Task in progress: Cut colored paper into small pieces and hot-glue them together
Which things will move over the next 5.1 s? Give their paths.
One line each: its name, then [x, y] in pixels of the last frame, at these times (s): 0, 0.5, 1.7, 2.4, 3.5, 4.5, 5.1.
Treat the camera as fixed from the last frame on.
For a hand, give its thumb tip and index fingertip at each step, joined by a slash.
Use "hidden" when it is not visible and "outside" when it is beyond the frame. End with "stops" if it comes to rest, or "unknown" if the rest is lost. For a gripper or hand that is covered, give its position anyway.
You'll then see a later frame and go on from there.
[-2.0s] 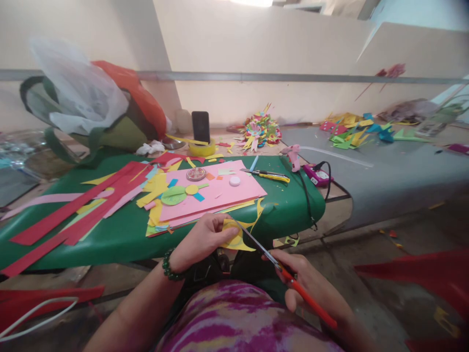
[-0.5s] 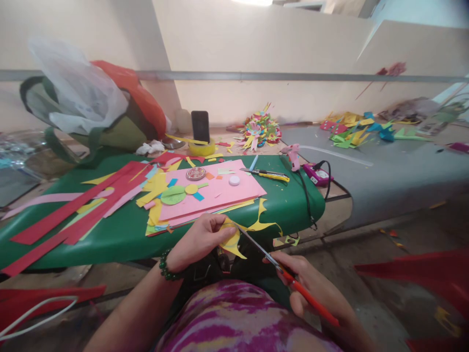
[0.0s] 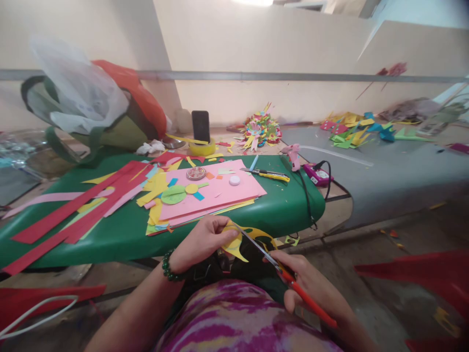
large red-and-yellow-handled scissors: [284, 273] [283, 273] [281, 269] [281, 270] [284, 273] [289, 245] [272, 240]
yellow paper circle cutout: [233, 240] [233, 241] [230, 235] [231, 234] [227, 235] [232, 237] [247, 233]
left hand: [245, 235]/[237, 242] [243, 233]/[236, 241] [244, 228]/[237, 237] [245, 230]/[238, 236] [243, 232]/[232, 241] [245, 241]/[243, 225] [252, 233]/[244, 237]

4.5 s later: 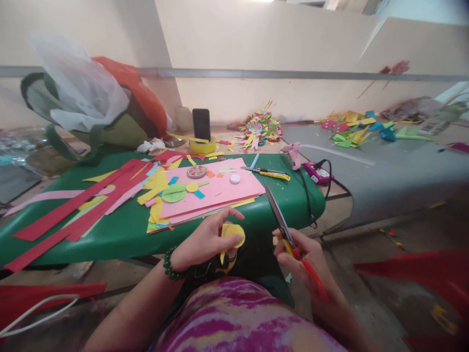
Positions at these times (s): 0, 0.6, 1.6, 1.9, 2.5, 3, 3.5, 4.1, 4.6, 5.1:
large red-and-yellow-handled scissors: [289, 242] [272, 238] [270, 260] [270, 260] [273, 261] [274, 264] [277, 266] stops
yellow paper circle cutout: [233, 235] [248, 231] [233, 221] [233, 221] [233, 223] [233, 225] [232, 227] [233, 229] [231, 231] [229, 228]
left hand: [246, 239]/[244, 223] [253, 231]/[244, 235] [244, 223]/[240, 223] [244, 225]/[239, 225] [245, 223]/[240, 227] [245, 221]/[239, 231] [246, 222]/[241, 231] [245, 225]/[241, 232] [244, 226]/[239, 233] [242, 224]/[236, 232]
right hand: [273, 254]/[269, 236] [250, 237]/[255, 222] [276, 277]/[249, 255] [276, 275]/[249, 256] [279, 277]/[252, 256] [279, 282]/[261, 267] [278, 286]/[260, 265] [263, 287]/[259, 265] [283, 294]/[261, 267] [270, 283]/[262, 267]

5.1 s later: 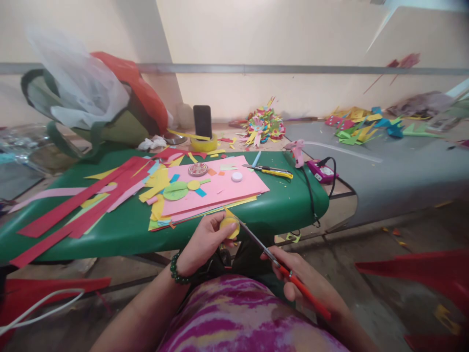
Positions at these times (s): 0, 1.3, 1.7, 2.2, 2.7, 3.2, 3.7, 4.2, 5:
large red-and-yellow-handled scissors: [281, 266] [275, 265] [279, 267] [282, 268] [282, 269] [282, 270] [283, 270] [282, 272] [292, 266]
yellow paper circle cutout: [230, 227] [232, 225] [231, 226] [229, 225] [230, 227] [230, 230] [230, 230] [228, 231] [214, 230]
left hand: [244, 223]/[238, 230] [244, 219]/[240, 225] [244, 222]/[238, 228] [243, 221]/[234, 231] [244, 223]/[235, 233] [245, 228]/[236, 237] [240, 225]/[231, 237] [241, 230]/[228, 240] [221, 225]/[222, 228]
right hand: [272, 282]/[263, 266] [285, 287]/[261, 268] [283, 291]/[261, 266] [283, 293]/[264, 267] [280, 296]/[264, 268] [265, 294]/[264, 270] [275, 293]/[265, 271] [269, 291]/[263, 272] [284, 277]/[272, 260]

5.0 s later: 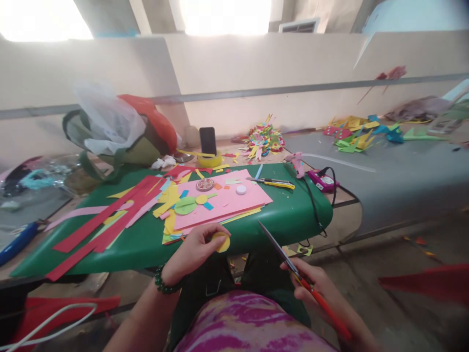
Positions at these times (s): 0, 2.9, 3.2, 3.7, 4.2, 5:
large red-and-yellow-handled scissors: [299, 276] [288, 211] [288, 210] [283, 207] [267, 191] [228, 172]
yellow paper circle cutout: [222, 242] [220, 194] stops
small orange paper piece: [218, 186] [218, 186] [218, 184] [217, 179] stops
right hand: [291, 287]/[280, 271] [279, 212]/[285, 210] [279, 213]/[285, 211] [274, 209]/[277, 205] [255, 193]/[256, 189] [220, 176]/[219, 166]

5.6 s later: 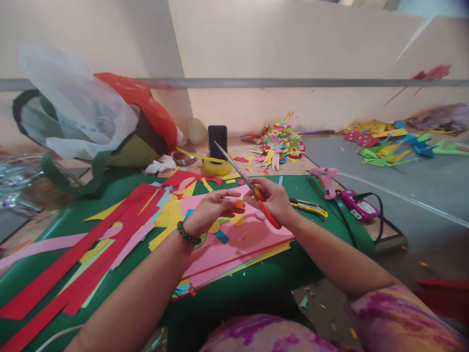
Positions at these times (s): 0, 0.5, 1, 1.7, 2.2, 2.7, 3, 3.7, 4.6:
large red-and-yellow-handled scissors: [256, 194] [255, 194] [252, 195] [257, 189] [256, 206] stops
small orange paper piece: [240, 204] [243, 205] [243, 209] [227, 187] [201, 174] [204, 175] [200, 172] stops
left hand: [243, 202]/[241, 196] [249, 198]/[246, 203] [248, 205]/[239, 207] [227, 188]/[223, 188] [201, 177]/[200, 174] [205, 177]/[200, 179] [199, 175]/[198, 173] stops
right hand: [243, 200]/[243, 185] [241, 200]/[242, 187] [240, 204]/[239, 191] [265, 191]/[242, 188] [272, 183]/[237, 219] stops

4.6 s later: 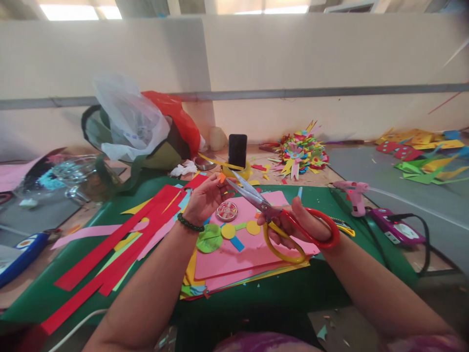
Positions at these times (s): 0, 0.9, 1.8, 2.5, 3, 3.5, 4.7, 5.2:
large red-and-yellow-handled scissors: [274, 214] [274, 214] [275, 214] [274, 214] [272, 215] [285, 193] [281, 198] [277, 200]
yellow paper circle cutout: [254, 227] [254, 227] [254, 227] [254, 227] [254, 227] [254, 227] [257, 211] [260, 210]
small orange paper piece: [222, 178] [223, 179] [223, 178] [224, 181] [232, 185] [252, 205] hidden hidden
left hand: [222, 180]/[219, 179] [222, 180]/[220, 180] [222, 180]/[219, 179] [225, 180]/[221, 182] [234, 188]/[230, 185] [256, 207]/[249, 210] [264, 215]/[256, 215] [266, 211]/[261, 215]
right hand: [295, 196]/[257, 226] [297, 196]/[257, 225] [296, 196]/[259, 225] [295, 196]/[256, 225] [284, 196]/[253, 226] [270, 193]/[271, 192] [262, 204]/[266, 193] [266, 208]/[262, 194]

